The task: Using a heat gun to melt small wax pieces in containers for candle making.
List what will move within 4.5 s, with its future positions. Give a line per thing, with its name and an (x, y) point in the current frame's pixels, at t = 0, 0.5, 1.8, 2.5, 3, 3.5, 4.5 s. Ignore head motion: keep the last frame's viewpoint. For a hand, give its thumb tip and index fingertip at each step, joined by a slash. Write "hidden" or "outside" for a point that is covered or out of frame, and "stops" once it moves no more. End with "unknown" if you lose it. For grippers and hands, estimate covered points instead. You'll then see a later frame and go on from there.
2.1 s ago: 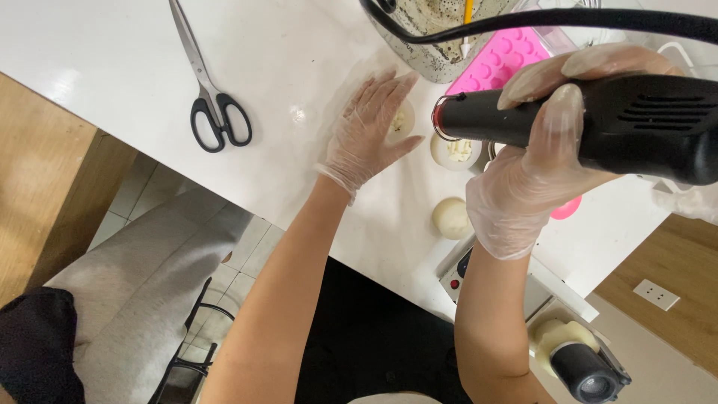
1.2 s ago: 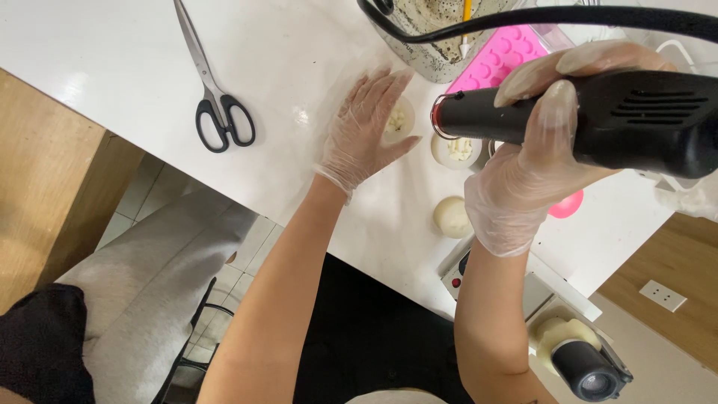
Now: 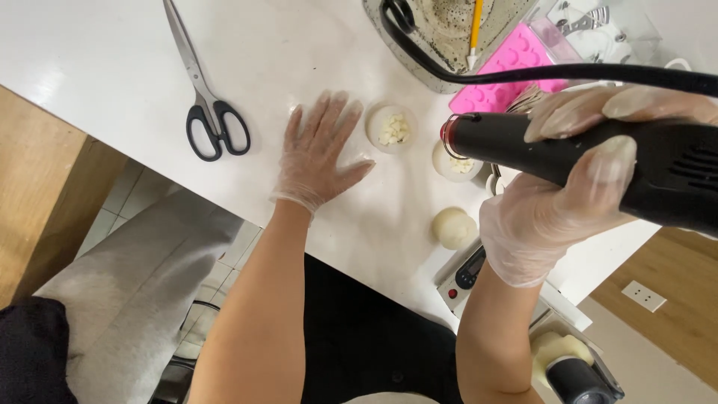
black heat gun: (606, 160) (591, 148) (570, 142) (544, 126) (546, 122) (560, 137) (535, 123)
left hand: (370, 166)/(356, 106) (349, 144)/(355, 104) stops
right hand: (572, 130)/(584, 116) (600, 134)/(593, 118) (558, 137)/(538, 114) (604, 132)/(565, 101) (600, 129)/(567, 99) (496, 129)/(485, 111) (582, 122)/(555, 103)

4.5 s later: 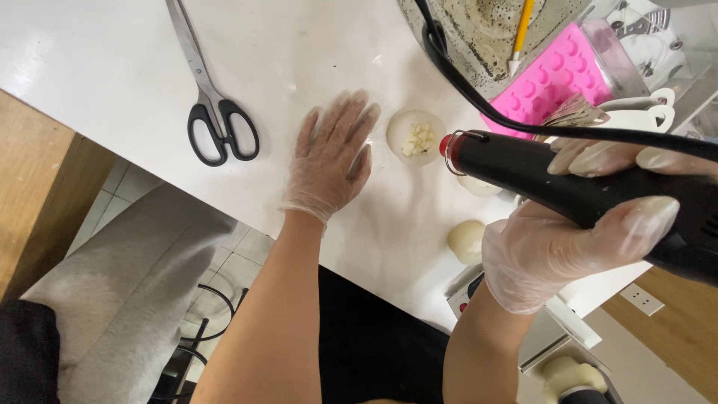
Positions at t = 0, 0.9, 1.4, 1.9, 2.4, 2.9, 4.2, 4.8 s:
black heat gun: (600, 191) (598, 186) (603, 182) (594, 183) (592, 191) (639, 204) (485, 116) (448, 89)
left hand: (365, 152)/(374, 106) (365, 151)/(373, 105) (365, 152)/(374, 106) (364, 152)/(373, 107) (361, 153)/(371, 109) (362, 146)/(370, 102) (451, 155)/(462, 106) (455, 140)/(454, 82)
right hand: (669, 210)/(627, 167) (594, 178)/(571, 153) (471, 188)/(471, 176) (623, 187)/(597, 166) (642, 186)/(617, 166) (624, 194)/(650, 162) (456, 156)/(525, 71) (616, 353)/(589, 275)

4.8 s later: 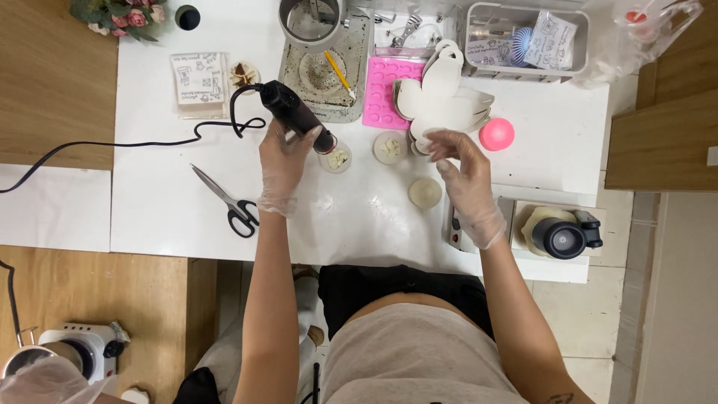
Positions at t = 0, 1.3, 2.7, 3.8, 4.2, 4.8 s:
black heat gun: (295, 114) (296, 124) (296, 120) (304, 125) stops
right hand: (434, 159)/(430, 136) (435, 196)/(424, 189) (443, 198)/(427, 196) (442, 192)/(426, 193) (440, 190)/(423, 192) (419, 179)/(419, 168)

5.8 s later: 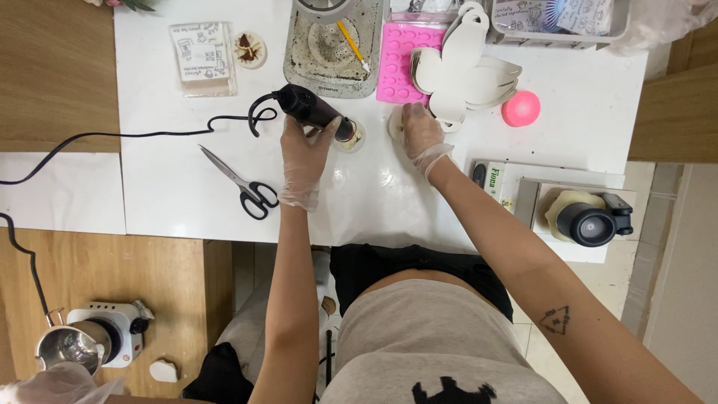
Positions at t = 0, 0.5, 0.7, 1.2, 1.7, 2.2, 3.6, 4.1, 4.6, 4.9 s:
right hand: (410, 124)/(408, 116) (413, 123)/(409, 112) (413, 122)/(410, 117) (417, 121)/(413, 116) (402, 126)/(403, 115) (403, 130)/(401, 123) (400, 148)/(395, 143) (395, 147)/(397, 144) (403, 156)/(407, 153) (413, 146)/(410, 148)

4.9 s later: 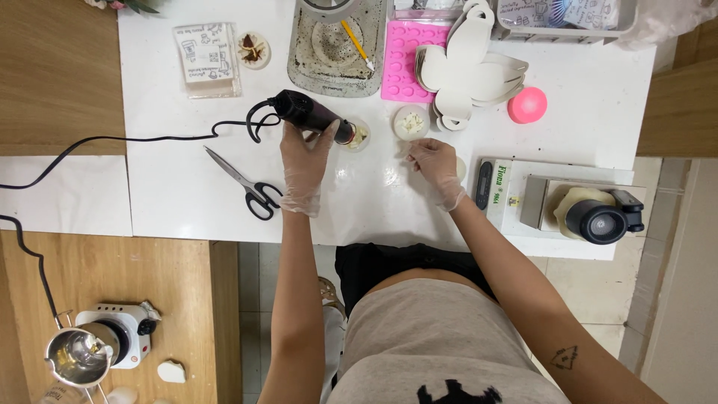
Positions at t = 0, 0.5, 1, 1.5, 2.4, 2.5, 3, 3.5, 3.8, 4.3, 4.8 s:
right hand: (411, 145)/(409, 147) (403, 158)/(408, 151) (404, 157)/(405, 150) (404, 155)/(409, 152) (410, 155)/(414, 153) (407, 154)/(413, 154) (365, 133)/(363, 134) (421, 128)/(416, 116) (420, 124)/(416, 110) (410, 127)/(407, 117) (418, 126)/(413, 113)

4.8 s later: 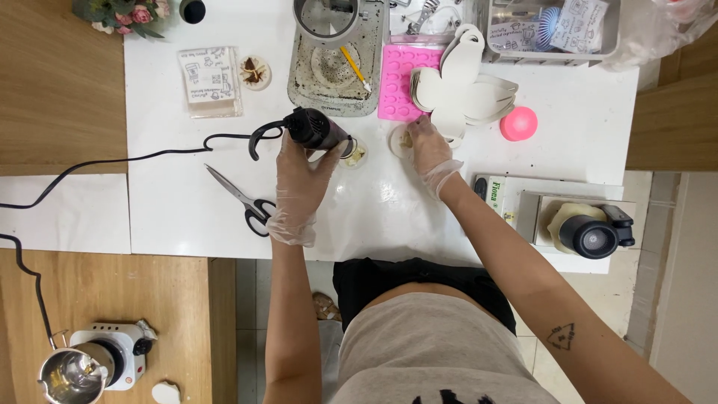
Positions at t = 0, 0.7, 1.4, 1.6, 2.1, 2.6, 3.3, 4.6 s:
right hand: (417, 140)/(411, 127) (411, 142)/(410, 135) (409, 138)/(414, 131) (408, 136)/(411, 128) (403, 139)/(416, 128) (393, 134)/(397, 129) (364, 149)/(366, 145) (415, 137)/(415, 131)

